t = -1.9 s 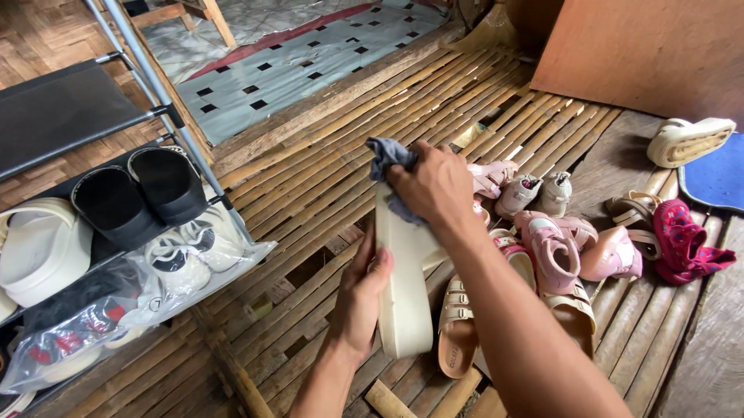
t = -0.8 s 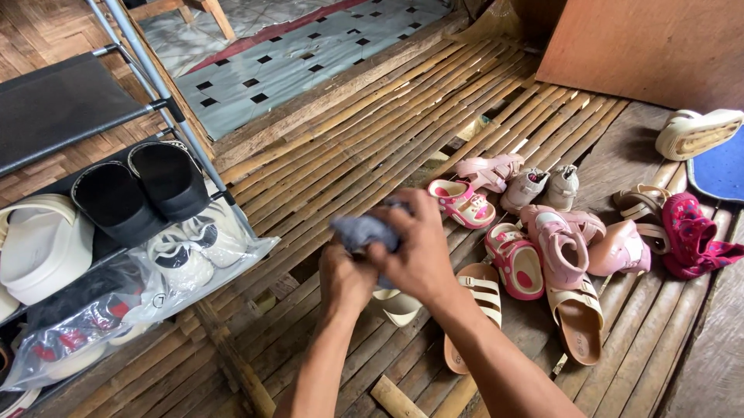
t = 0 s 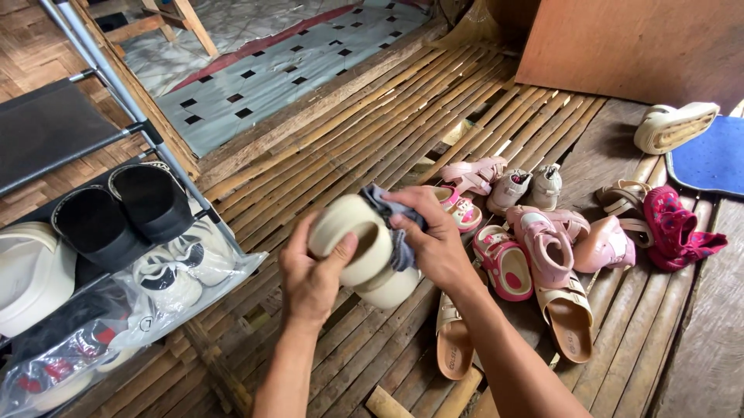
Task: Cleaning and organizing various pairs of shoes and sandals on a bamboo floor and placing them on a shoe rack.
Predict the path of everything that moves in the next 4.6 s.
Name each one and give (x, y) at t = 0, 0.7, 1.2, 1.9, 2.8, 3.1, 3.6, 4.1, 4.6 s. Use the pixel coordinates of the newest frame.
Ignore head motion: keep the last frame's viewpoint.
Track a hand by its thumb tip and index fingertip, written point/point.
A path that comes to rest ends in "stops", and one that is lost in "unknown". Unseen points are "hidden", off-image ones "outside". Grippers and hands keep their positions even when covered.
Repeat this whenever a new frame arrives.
cream two-strap platform sandal: (364, 250) (353, 281) (346, 307) (351, 301) (360, 308) (351, 304) (345, 299) (319, 214) (275, 165)
blue-gray cloth: (395, 223) (400, 242) (352, 231) hidden hidden (360, 275) (356, 283) (356, 189) (312, 131)
left hand: (350, 236)/(338, 212) (331, 244)/(320, 228) (324, 239)/(333, 243) (329, 231)/(336, 237) (349, 232)/(345, 242) (327, 241)/(327, 243) (329, 258)/(327, 248) (315, 178)/(316, 163) (265, 112)/(277, 103)
right hand: (392, 219)/(384, 200) (410, 215)/(409, 215) (347, 271)/(361, 238) (345, 271)/(353, 254) (364, 281)/(364, 264) (362, 287)/(353, 263) (359, 290)/(353, 271) (335, 192)/(335, 162) (299, 145)/(294, 119)

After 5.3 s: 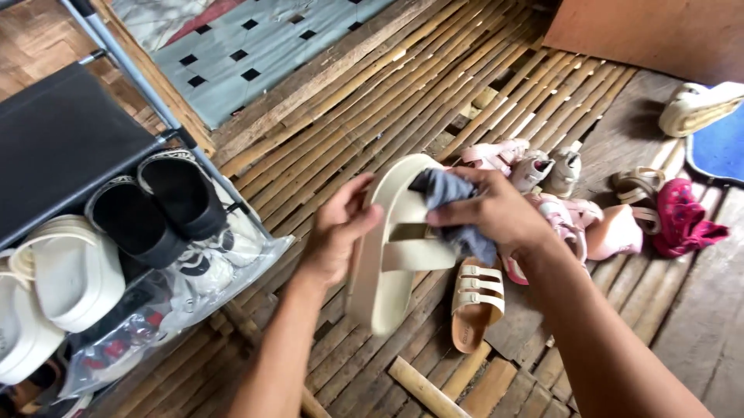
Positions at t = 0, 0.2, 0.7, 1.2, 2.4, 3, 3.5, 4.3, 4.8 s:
cream two-strap platform sandal: (393, 244) (404, 255) (402, 298) (373, 272) (363, 293) (372, 307) (328, 388) (226, 375) (212, 416)
blue-gray cloth: (453, 209) (472, 203) (473, 283) (409, 217) (361, 267) (403, 259) (358, 330) (269, 322) (220, 381)
left hand: (375, 213)/(376, 178) (376, 254)/(408, 229) (388, 309)/(409, 269) (334, 259)/(369, 242) (342, 283)/(357, 251) (360, 304)/(360, 256) (314, 378)/(312, 340) (163, 368)/(220, 326) (155, 411)/(201, 366)
right hand: (433, 224)/(428, 198) (454, 191)/(447, 182) (449, 303)/(446, 284) (419, 231)/(417, 227) (350, 292)/(373, 249) (383, 265)/(410, 270) (329, 329)/(356, 324) (237, 325)/(263, 295) outside/(194, 369)

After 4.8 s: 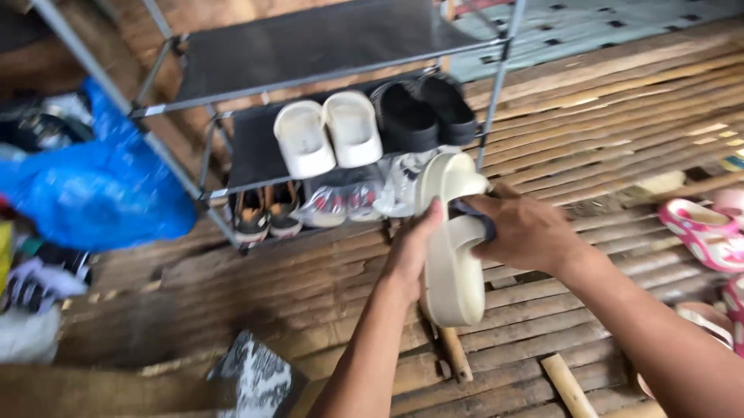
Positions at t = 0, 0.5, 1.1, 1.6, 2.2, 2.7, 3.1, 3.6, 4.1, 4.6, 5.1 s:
cream two-strap platform sandal: (452, 240) (451, 236) (429, 255) (440, 244) (455, 288) (462, 208) (458, 227) (438, 197) (475, 235) (427, 199) (455, 239)
blue-gray cloth: (474, 217) (485, 226) (473, 248) (548, 217) (565, 288) (540, 171) (482, 249) (461, 245) (481, 231) (442, 237) (481, 241)
left hand: (436, 202)/(454, 205) (450, 200)/(458, 212) (434, 223)/(437, 225) (411, 210)/(444, 216) (463, 264)/(471, 254) (402, 173)/(451, 166) (421, 197)/(465, 202) (391, 175)/(443, 169) (439, 194)/(482, 193) (382, 173)/(429, 165) (422, 194)/(456, 199)
right hand: (471, 261)/(457, 199) (487, 266)/(462, 215) (489, 294)/(451, 234) (554, 197)/(527, 168) (482, 244)/(526, 254) (564, 191)/(539, 162) (468, 282)/(484, 231) (449, 317)/(468, 230) (493, 247)/(481, 194) (468, 262)/(451, 222) (485, 248)/(469, 219)

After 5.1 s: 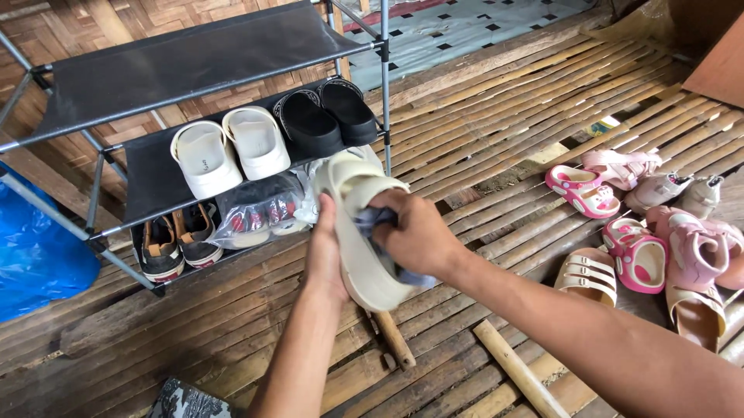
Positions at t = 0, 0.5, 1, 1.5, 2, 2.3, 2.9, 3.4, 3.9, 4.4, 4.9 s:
cream two-strap platform sandal: (363, 232) (372, 229) (359, 221) (345, 219) (343, 219) (352, 180) (406, 242) (411, 232) (387, 227) (393, 235) (357, 221)
blue-gray cloth: (381, 226) (397, 212) (400, 262) (401, 273) (404, 273) (352, 218) (365, 200) (457, 166) (428, 206) (396, 239) (372, 249)
left hand: (321, 196)/(357, 196) (335, 197)/(368, 198) (316, 189)/(354, 190) (298, 188)/(337, 188) (294, 186)/(338, 177) (303, 185)/(357, 174) (360, 207)/(404, 200) (354, 203)/(404, 206) (332, 194)/(364, 191) (359, 195)/(366, 207) (314, 191)/(333, 198)
right hand: (385, 232)/(367, 210) (392, 219)/(394, 193) (386, 237)/(374, 228) (384, 251)/(369, 238) (387, 252)/(368, 239) (369, 271)/(346, 243) (381, 201)/(383, 176) (442, 136)/(428, 132) (429, 186)/(407, 176) (412, 244)/(401, 219) (397, 271)/(371, 237)

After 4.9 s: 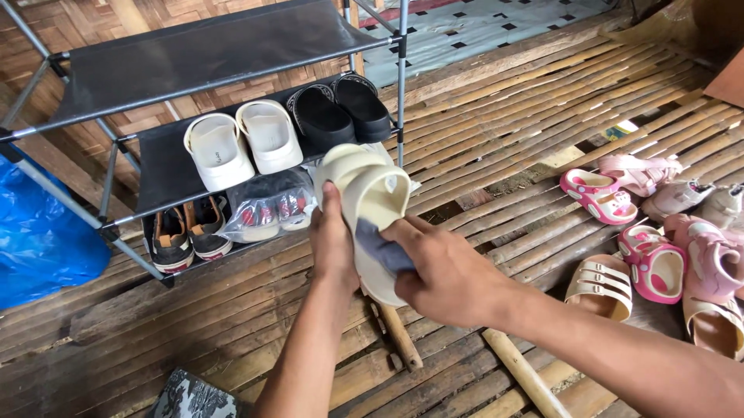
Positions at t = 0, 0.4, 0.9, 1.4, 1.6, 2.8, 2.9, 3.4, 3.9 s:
cream two-strap platform sandal: (367, 217) (368, 218) (384, 228) (320, 216) (274, 219) (142, 189) (147, 194) (132, 177) (122, 166)
blue-gray cloth: (384, 247) (450, 216) (444, 258) (378, 239) (336, 237) (227, 237) (225, 239) (207, 214) (185, 194)
left hand: (325, 185)/(343, 193) (311, 185)/(347, 180) (322, 191)/(358, 191) (301, 210)/(278, 197) (252, 214)/(232, 196) (124, 183)/(123, 179) (124, 183)/(126, 179) (128, 186)/(131, 185) (102, 177)/(110, 175)
right hand: (409, 271)/(383, 235) (427, 198)/(419, 165) (402, 200)/(399, 191) (330, 195)/(329, 186) (282, 201)/(290, 190) (160, 212)/(189, 187) (162, 211)/(185, 191) (150, 181)/(165, 173) (114, 158)/(146, 150)

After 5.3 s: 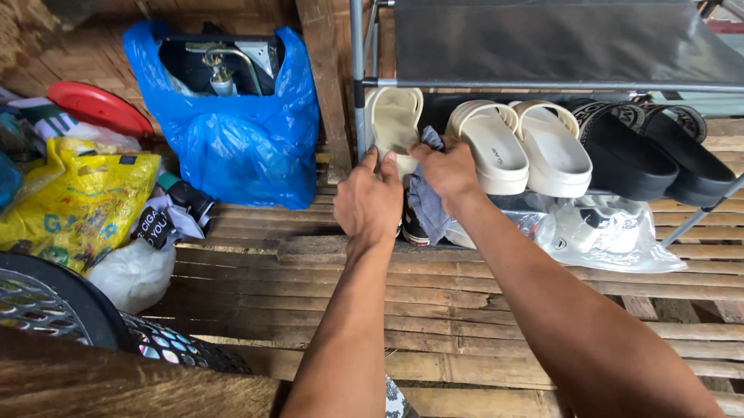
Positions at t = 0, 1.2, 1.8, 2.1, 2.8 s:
cream two-strap platform sandal: (393, 130) (379, 141) (379, 139) (382, 140) (394, 138)
blue-gray cloth: (427, 192) (473, 171) (469, 172) (476, 178) (480, 184)
white thin-strap platform sandal: (489, 146) (469, 144) (469, 141) (473, 148) (479, 145)
left hand: (392, 156)/(374, 150) (398, 184)/(369, 152) (380, 196)/(371, 154) (384, 194)/(375, 153) (411, 196)/(387, 148)
right hand: (410, 143)/(416, 145) (469, 197)/(496, 164) (487, 204)/(490, 165) (497, 203)/(486, 168) (489, 216)/(490, 163)

